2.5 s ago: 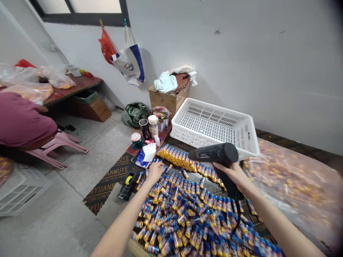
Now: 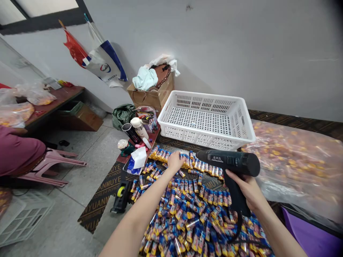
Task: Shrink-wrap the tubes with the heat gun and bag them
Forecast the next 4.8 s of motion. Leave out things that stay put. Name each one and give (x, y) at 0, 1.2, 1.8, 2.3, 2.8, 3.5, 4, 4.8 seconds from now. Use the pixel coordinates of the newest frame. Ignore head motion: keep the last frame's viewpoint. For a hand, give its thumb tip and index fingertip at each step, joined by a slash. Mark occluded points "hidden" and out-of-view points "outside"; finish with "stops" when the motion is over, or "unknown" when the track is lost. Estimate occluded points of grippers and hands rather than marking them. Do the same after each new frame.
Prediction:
black heat gun: (234, 165) (221, 165) (199, 173) (187, 159) (176, 153) (187, 150) (244, 168) (216, 161)
left hand: (183, 159)/(179, 156) (159, 170)/(158, 170) (146, 195)/(146, 195) (145, 203)/(146, 203) (146, 206)/(147, 206) (152, 180)/(152, 179) (172, 161)/(174, 160) (176, 159)/(174, 158)
right hand: (226, 171)/(227, 175) (215, 172)/(216, 174) (195, 184)/(195, 176) (181, 168)/(183, 162) (171, 161)/(174, 160) (181, 159)/(183, 158) (236, 174)/(237, 172) (211, 167)/(212, 171)

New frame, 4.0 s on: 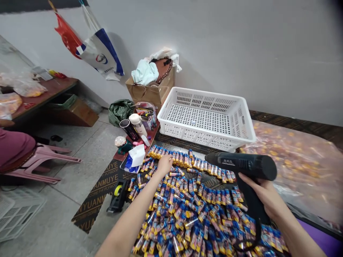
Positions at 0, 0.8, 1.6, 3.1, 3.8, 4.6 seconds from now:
black heat gun: (247, 169) (219, 161) (200, 154) (177, 145) (264, 173) outside
left hand: (172, 160)/(174, 158) (176, 158)/(174, 156) (159, 168)/(156, 160) (153, 171)/(155, 168) (157, 182)/(157, 180) (239, 183)/(239, 172)
right hand: (239, 175)/(239, 173) (214, 168)/(214, 171) (196, 162)/(196, 163) (175, 153)/(174, 149) (260, 181)/(257, 179) outside

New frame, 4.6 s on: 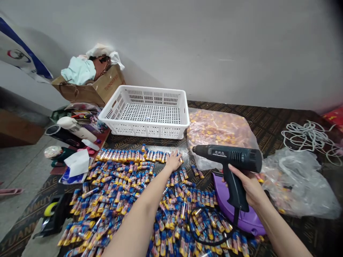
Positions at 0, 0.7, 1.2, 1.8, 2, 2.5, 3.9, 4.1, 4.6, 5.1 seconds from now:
black heat gun: (233, 161) (213, 167) (204, 177) (189, 155) (172, 150) (200, 157) (154, 142) (149, 150) (158, 150) (161, 152)
left hand: (182, 163)/(183, 154) (159, 193)/(159, 187) (152, 202)/(153, 198) (143, 208)/(147, 204) (139, 207)/(142, 203) (157, 166)/(158, 161) (110, 212)/(115, 208) (105, 214)/(111, 210) (128, 160)/(130, 156) (140, 183)/(145, 174)
right hand: (228, 166)/(227, 165) (210, 173)/(208, 168) (202, 189)/(199, 178) (185, 163)/(185, 161) (168, 157)/(169, 154) (195, 164)/(196, 163) (148, 150)/(153, 151) (145, 159)/(149, 159) (151, 157)/(156, 156) (155, 158)/(159, 158)

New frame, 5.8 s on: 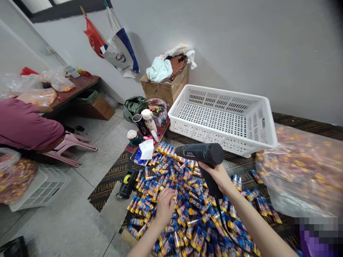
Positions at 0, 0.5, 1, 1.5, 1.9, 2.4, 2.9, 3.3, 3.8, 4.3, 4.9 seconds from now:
black heat gun: (205, 156) (251, 175) (222, 165) (215, 159) (209, 151) (184, 143) (183, 143) (204, 148) (227, 160) (211, 157) (248, 173)
pile of blue and yellow tubes: (188, 203) (193, 209) (191, 205) (189, 207) (185, 198) (180, 198) (181, 200) (181, 200) (191, 207) (189, 209) (189, 209)
left hand: (171, 197)/(178, 196) (183, 153)/(175, 146) (180, 177)/(179, 174) (171, 157)/(173, 154) (168, 151)/(163, 141) (174, 169)/(173, 160) (168, 174)/(170, 170) (170, 162)/(173, 159) (189, 181)/(191, 174) (178, 177)/(181, 178) (179, 154)/(179, 155)
right hand: (199, 162)/(199, 161) (244, 181)/(243, 179) (217, 172)/(216, 170) (208, 167)/(210, 167) (201, 158)/(205, 155) (179, 151)/(180, 148) (180, 151)/(180, 147) (200, 157)/(200, 154) (223, 168)/(223, 163) (208, 165)/(206, 161) (242, 179)/(238, 176)

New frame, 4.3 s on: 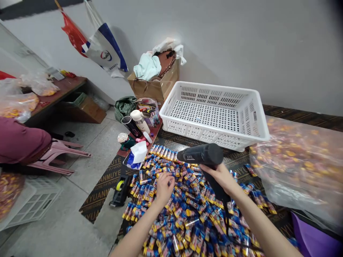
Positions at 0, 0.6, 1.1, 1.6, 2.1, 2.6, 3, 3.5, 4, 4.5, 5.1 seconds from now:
black heat gun: (205, 156) (243, 170) (274, 184) (243, 170) (219, 164) (235, 174) (225, 163) (196, 154) (178, 147) (204, 162) (227, 173)
pile of blue and yellow tubes: (182, 207) (182, 207) (194, 216) (192, 213) (188, 210) (192, 209) (187, 208) (183, 208) (177, 205) (184, 206) (188, 209)
left hand: (173, 179)/(176, 180) (172, 155)/(173, 156) (200, 172)/(198, 163) (189, 165)/(187, 160) (170, 160)/(171, 158) (175, 157)/(166, 148) (174, 162)/(171, 153) (180, 184)/(180, 172) (148, 198)/(152, 193) (154, 150)/(155, 147) (171, 159)/(170, 156)
right hand: (201, 166)/(199, 161) (236, 177)/(232, 173) (266, 190)/(262, 187) (239, 178)/(235, 171) (215, 173)/(212, 170) (230, 183)/(229, 177) (219, 171)/(219, 168) (192, 164)/(192, 160) (173, 156)/(176, 153) (198, 172)/(199, 164) (220, 183)/(221, 176)

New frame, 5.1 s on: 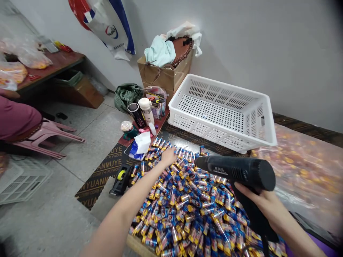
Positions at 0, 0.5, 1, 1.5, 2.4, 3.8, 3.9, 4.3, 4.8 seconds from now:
black heat gun: (242, 174) (188, 143) (185, 149) (232, 183) (229, 173) (230, 192) (217, 191) (246, 206) outside
pile of blue and yellow tubes: (190, 203) (179, 198) (178, 199) (186, 203) (185, 202) (180, 202) (179, 199) (186, 203) (190, 208)
left hand: (175, 154)/(174, 151) (174, 179)/(175, 172) (152, 186)/(156, 184) (170, 155)/(166, 149) (167, 177)/(169, 172) (160, 183)/(158, 175) (143, 203)/(137, 195) (150, 200)/(142, 193) (154, 221)/(147, 208)
right hand: (236, 184)/(233, 176) (185, 152)/(184, 148) (182, 159)/(182, 153) (227, 193)/(226, 184) (223, 181)/(220, 176) (219, 204)/(221, 191) (206, 205)/(210, 192) (236, 225)/(233, 218) outside

